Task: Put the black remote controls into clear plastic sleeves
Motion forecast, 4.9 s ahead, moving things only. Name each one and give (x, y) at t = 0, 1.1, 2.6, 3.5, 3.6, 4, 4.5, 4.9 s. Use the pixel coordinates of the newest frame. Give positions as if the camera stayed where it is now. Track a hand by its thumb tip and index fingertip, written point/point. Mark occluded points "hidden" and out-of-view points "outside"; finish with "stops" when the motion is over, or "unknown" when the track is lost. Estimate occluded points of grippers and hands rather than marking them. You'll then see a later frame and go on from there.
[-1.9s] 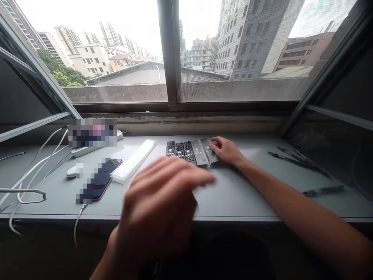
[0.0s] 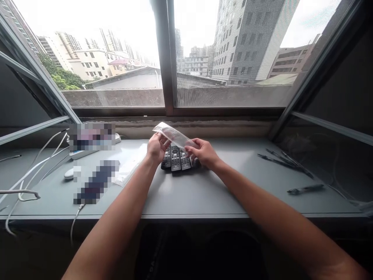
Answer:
clear plastic sleeve: (175, 136) (165, 140) (168, 142) (166, 137) (165, 137) (164, 140) (162, 137) (162, 137)
left hand: (160, 129)/(164, 131) (169, 136)/(169, 137) (151, 132)/(161, 133) (143, 129)/(155, 130) (150, 126)/(160, 130) (157, 130)/(155, 131) (166, 131)/(166, 133) (157, 130)/(157, 130)
right hand: (183, 148)/(187, 146) (187, 146)/(183, 142) (183, 155)/(180, 137) (185, 151)/(181, 135) (184, 151)/(180, 134) (184, 152)/(178, 137) (184, 152)/(179, 135) (192, 141)/(188, 141)

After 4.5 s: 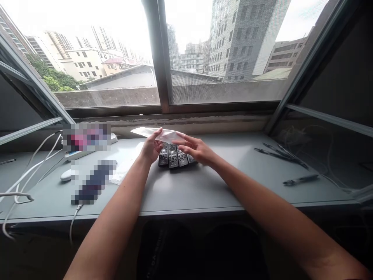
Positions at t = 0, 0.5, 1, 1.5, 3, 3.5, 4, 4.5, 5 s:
black remote control: (182, 158) (182, 158) (182, 153) (182, 152) (189, 139) (193, 139) (188, 148) (186, 137) (183, 144)
left hand: (162, 128)/(162, 131) (153, 128)/(153, 128) (153, 132)/(154, 136) (154, 132)/(154, 136) (149, 130)/(153, 131) (149, 130)/(153, 131) (149, 129)/(154, 130) (147, 128)/(151, 130) (142, 131)/(146, 132)
right hand: (180, 149)/(175, 132) (188, 137)/(184, 137) (179, 159)/(177, 150) (181, 155)/(178, 151) (192, 133)/(185, 137) (190, 141)/(190, 137) (185, 145)/(181, 139) (186, 136)/(187, 132) (184, 141)/(189, 140)

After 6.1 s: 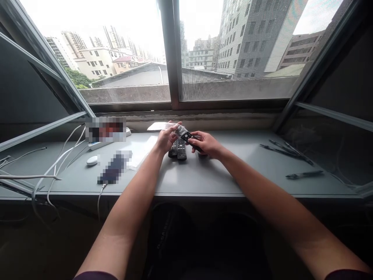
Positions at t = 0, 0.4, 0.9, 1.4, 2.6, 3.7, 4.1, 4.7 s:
clear plastic sleeve: (168, 128) (169, 126) (167, 124) (162, 124) (172, 122) (175, 122) (179, 124) (180, 130)
black remote control: (189, 137) (188, 136) (186, 133) (177, 131) (180, 127) (180, 128) (182, 128) (182, 131)
left hand: (178, 126)/(173, 119) (185, 130)/(184, 127) (179, 124)/(178, 121) (175, 123)/(174, 121) (186, 129)/(185, 126) (188, 131)/(185, 125) (187, 129)/(187, 126) (182, 125)/(181, 122)
right hand: (187, 140)/(188, 137) (187, 140)/(188, 134) (186, 140)/(187, 134) (186, 140)/(189, 140) (190, 136)/(194, 131) (187, 141)/(192, 141) (187, 140)/(193, 140) (187, 141)/(190, 137)

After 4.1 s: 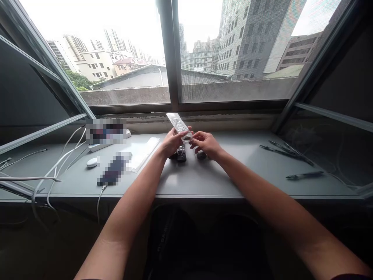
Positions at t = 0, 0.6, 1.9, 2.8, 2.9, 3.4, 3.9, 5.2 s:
clear plastic sleeve: (179, 126) (180, 131) (180, 130) (185, 146) (188, 146) (190, 143) (191, 157) (191, 157)
black remote control: (181, 130) (182, 133) (180, 130) (185, 140) (187, 140) (187, 140) (191, 151) (191, 152)
clear plastic sleeve: hidden hidden hidden hidden hidden hidden (144, 154) (177, 126)
left hand: (186, 131)/(187, 127) (181, 127)/(181, 123) (180, 125)/(178, 120) (182, 128)/(179, 127) (184, 129)/(179, 127) (180, 127)/(176, 128) (178, 137)/(180, 136) (179, 129)/(177, 124)
right hand: (187, 141)/(193, 141) (187, 142)/(190, 139) (187, 137)/(193, 149) (187, 148)/(187, 149) (188, 145)/(188, 146) (187, 143)/(184, 135) (188, 146)/(188, 147) (189, 143)/(189, 139)

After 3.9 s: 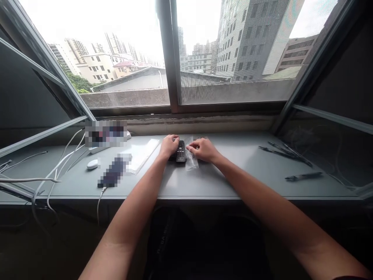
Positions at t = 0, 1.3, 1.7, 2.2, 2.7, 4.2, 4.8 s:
clear plastic sleeve: (144, 156) (177, 128) (180, 131) (175, 130) (168, 131) (171, 136) (171, 136)
left hand: (178, 138)/(180, 138) (178, 130)/(176, 125) (178, 127)/(177, 125) (179, 128)/(181, 129) (171, 130)/(171, 129) (157, 130)/(164, 127) (149, 132)/(155, 129)
right hand: (187, 147)/(188, 149) (189, 144)/(189, 140) (187, 144)/(188, 144) (193, 139)/(188, 137) (195, 137)/(190, 131) (185, 148)/(181, 133) (184, 147)/(180, 135)

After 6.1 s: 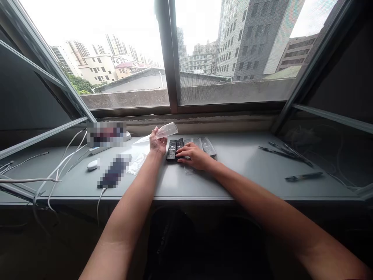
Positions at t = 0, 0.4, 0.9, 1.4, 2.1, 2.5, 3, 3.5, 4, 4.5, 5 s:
black remote control: (180, 149) (180, 149) (184, 144) (194, 135) (195, 136) (197, 135) (192, 132) (189, 138) (190, 131) (186, 136) (184, 136)
left hand: (157, 128)/(158, 128) (158, 128)/(159, 130) (157, 128)/(158, 130) (158, 128)/(159, 131) (159, 128)/(159, 131) (159, 128)/(159, 130) (159, 128)/(159, 131) (159, 128)/(159, 131) (158, 130)/(158, 131) (159, 128)/(159, 129) (170, 127)/(169, 126)
right hand: (178, 162)/(175, 158) (178, 159)/(174, 157) (187, 138)/(185, 143) (192, 139)/(194, 135) (195, 133)/(195, 134) (200, 130)/(194, 133) (188, 141)/(191, 133) (187, 142)/(188, 132) (193, 133)/(194, 125) (190, 136)/(191, 132) (189, 137)/(191, 134)

